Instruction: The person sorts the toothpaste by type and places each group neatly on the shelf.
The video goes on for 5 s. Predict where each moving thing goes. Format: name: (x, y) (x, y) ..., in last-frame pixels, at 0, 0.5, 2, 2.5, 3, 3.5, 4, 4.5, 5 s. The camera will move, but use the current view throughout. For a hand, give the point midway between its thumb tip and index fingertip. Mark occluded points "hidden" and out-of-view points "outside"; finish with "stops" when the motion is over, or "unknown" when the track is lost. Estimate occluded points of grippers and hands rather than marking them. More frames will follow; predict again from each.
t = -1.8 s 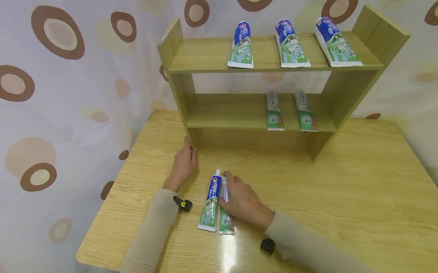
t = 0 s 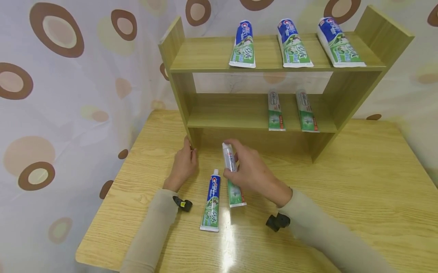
silver and green toothpaste tube: (233, 175) (236, 167) (238, 130) (238, 117) (238, 110) stops
right hand: (230, 155) (234, 148) (237, 112) (240, 100) (239, 94) (240, 96) (241, 96) (243, 114) (238, 134)

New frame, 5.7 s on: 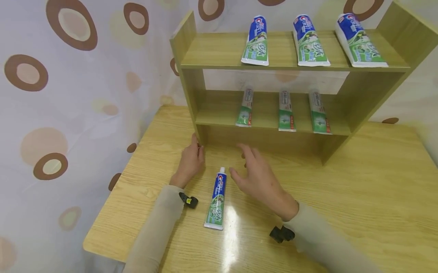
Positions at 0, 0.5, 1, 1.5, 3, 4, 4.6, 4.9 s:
blue and green Crest toothpaste tube: (218, 199) (218, 199) (218, 199) (217, 199) (223, 199) (229, 178) (224, 160) (223, 153)
right hand: (238, 157) (232, 168) (224, 175) (221, 178) (220, 183) (227, 161) (222, 142) (221, 136)

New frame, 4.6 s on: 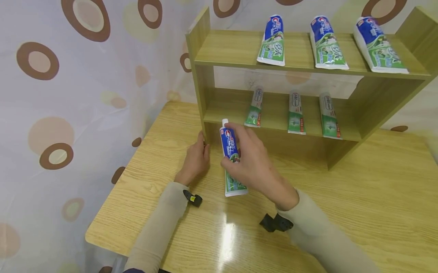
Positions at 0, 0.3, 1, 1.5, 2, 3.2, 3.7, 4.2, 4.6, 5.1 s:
blue and green Crest toothpaste tube: (232, 159) (231, 153) (235, 137) (237, 125) (235, 105) (226, 50) (218, 42) (221, 40) stops
right hand: (231, 141) (230, 135) (234, 120) (234, 109) (231, 87) (225, 26) (221, 26) (224, 27) (227, 26) (227, 22)

